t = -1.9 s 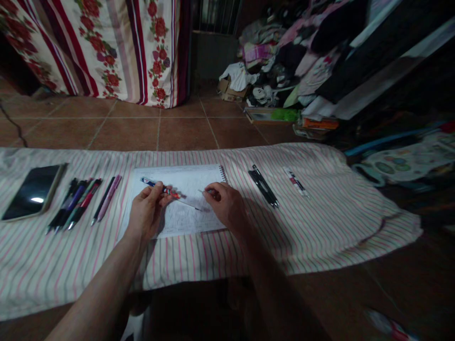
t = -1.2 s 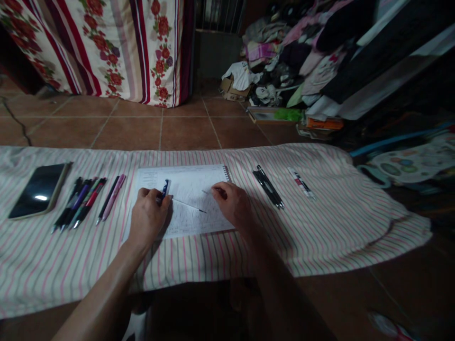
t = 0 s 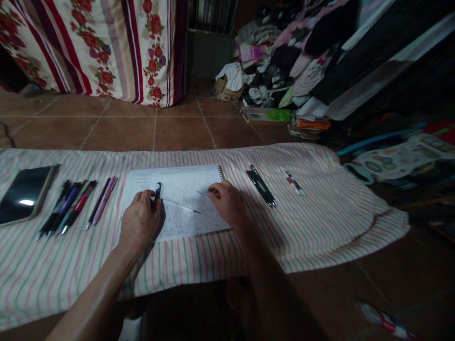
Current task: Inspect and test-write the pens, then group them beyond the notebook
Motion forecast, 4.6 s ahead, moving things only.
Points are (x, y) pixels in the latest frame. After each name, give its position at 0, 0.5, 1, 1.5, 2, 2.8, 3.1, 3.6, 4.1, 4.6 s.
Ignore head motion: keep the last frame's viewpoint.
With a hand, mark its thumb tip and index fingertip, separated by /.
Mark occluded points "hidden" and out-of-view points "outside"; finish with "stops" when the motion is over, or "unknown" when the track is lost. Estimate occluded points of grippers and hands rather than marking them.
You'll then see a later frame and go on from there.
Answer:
thin white ink refill: (182, 207) (182, 207) (186, 198) (191, 184) (197, 185) (204, 200) (203, 194) (197, 193) (195, 193) (201, 190)
left hand: (158, 200)/(155, 195) (157, 200)/(156, 193) (155, 197)/(150, 187) (159, 192)/(159, 194) (157, 192)/(156, 193) (151, 192)/(152, 192) (154, 195)/(157, 196) stops
right hand: (211, 194)/(208, 191) (207, 192)/(205, 190) (193, 203)/(194, 205) (200, 191)/(194, 189) (201, 190)/(198, 182) (199, 187)/(196, 186) (191, 189)/(191, 182) (186, 196)/(182, 200) (184, 197)/(181, 205) (193, 189)/(189, 191)

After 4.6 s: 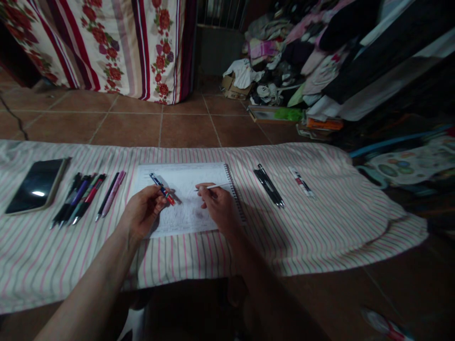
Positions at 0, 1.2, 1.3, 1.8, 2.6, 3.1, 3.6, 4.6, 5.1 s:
blue and red pen barrel: (162, 189) (166, 187) (169, 188) (174, 190) (179, 189) (191, 192) (195, 193) (180, 195) (180, 195)
thin white ink refill: (208, 188) (215, 186) (214, 185) (217, 181) (214, 182) (212, 181) (205, 180) (188, 181) (189, 181)
left hand: (161, 190)/(163, 190) (165, 191)/(160, 183) (167, 193)/(162, 186) (171, 194)/(170, 189) (175, 194)/(174, 190) (186, 197)/(184, 192) (198, 206)/(195, 198) (190, 197)/(185, 196) (189, 197)/(186, 196)
right hand: (201, 186)/(196, 188) (218, 178)/(228, 165) (221, 176)/(231, 165) (223, 174)/(228, 175) (211, 179)/(214, 180) (212, 180)/(206, 178) (201, 185)/(197, 180) (225, 186)/(221, 184) (216, 189)/(212, 187)

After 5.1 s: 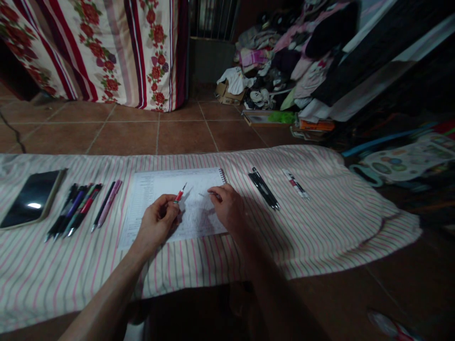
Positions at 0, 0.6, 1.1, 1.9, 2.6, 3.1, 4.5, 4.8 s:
blue and red pen barrel: (175, 202) (172, 203) (163, 206) (167, 210) (173, 213) (181, 219) (175, 216) (178, 217)
thin white ink refill: (183, 188) (182, 189) (174, 190) (179, 194) (186, 198) (194, 201) stops
small metal pen spring: (202, 195) (208, 193) (214, 191) (219, 193) (205, 199) (207, 203) (203, 194) (204, 195)
left hand: (184, 203)/(180, 203) (178, 205)/(178, 205) (171, 207)/(170, 206) (173, 212)/(174, 211) (178, 216)/(179, 214) (190, 221)/(188, 218) (182, 217)/(182, 214) (184, 219)/(184, 215)
right hand: (211, 194)/(207, 192) (202, 196)/(200, 196) (214, 190)/(214, 190) (223, 195)/(221, 189) (213, 194)/(210, 193) (213, 199)/(211, 197) (203, 194)/(199, 188) (207, 193)/(205, 190)

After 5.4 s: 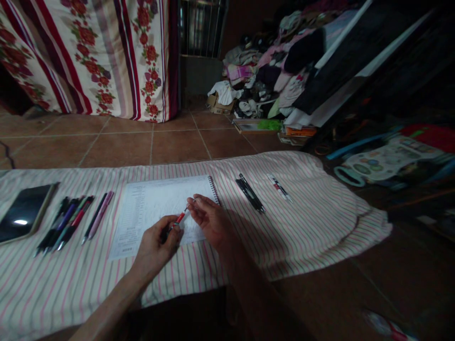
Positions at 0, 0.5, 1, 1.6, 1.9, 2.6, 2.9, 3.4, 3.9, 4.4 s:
right hand: (195, 199)/(196, 197) (194, 200)/(194, 197) (193, 201)/(192, 199) (193, 202)/(192, 200) (193, 202)/(191, 200) (190, 204)/(188, 202) (188, 206)/(185, 204) (186, 206)/(185, 205) (185, 206)/(184, 205) (182, 209)/(181, 203)

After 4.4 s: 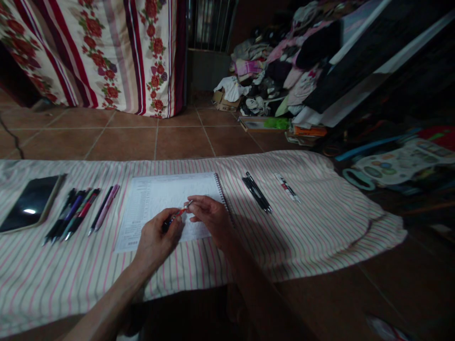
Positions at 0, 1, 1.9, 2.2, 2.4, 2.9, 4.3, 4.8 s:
right hand: (188, 205)/(187, 199) (218, 192)/(212, 188) (213, 194)/(206, 190) (204, 194)/(198, 191) (197, 199)/(193, 194) (192, 203)/(188, 202) (208, 200)/(201, 191) (203, 191)/(204, 186)

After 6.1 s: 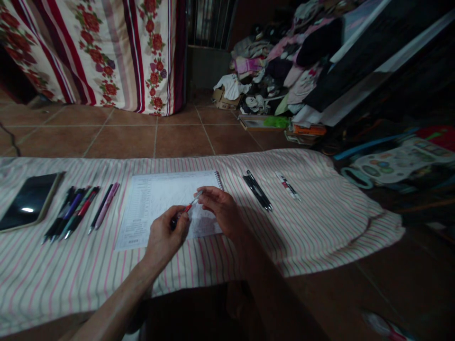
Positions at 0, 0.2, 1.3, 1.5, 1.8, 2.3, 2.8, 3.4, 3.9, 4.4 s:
small silver pen tip cone: (197, 196) (196, 196) (193, 201) (192, 201) (193, 203) (189, 210) (189, 210) (187, 211) (188, 213) (185, 207)
left hand: (188, 215)/(190, 214) (189, 216)/(190, 214) (186, 215)/(188, 212) (186, 214)/(187, 210) (184, 215)/(186, 210) (183, 217)/(186, 212) (183, 218)/(185, 214) (181, 218)/(184, 215) (183, 219)/(185, 217) (177, 216)/(180, 211)
right hand: (199, 196)/(198, 191) (198, 197)/(197, 192) (193, 204)/(193, 198) (193, 205)/(193, 199) (192, 206)/(192, 200) (191, 210)/(191, 208) (192, 211)/(190, 210) (192, 213)/(188, 210) (189, 207)/(194, 224) (189, 211)/(185, 203)

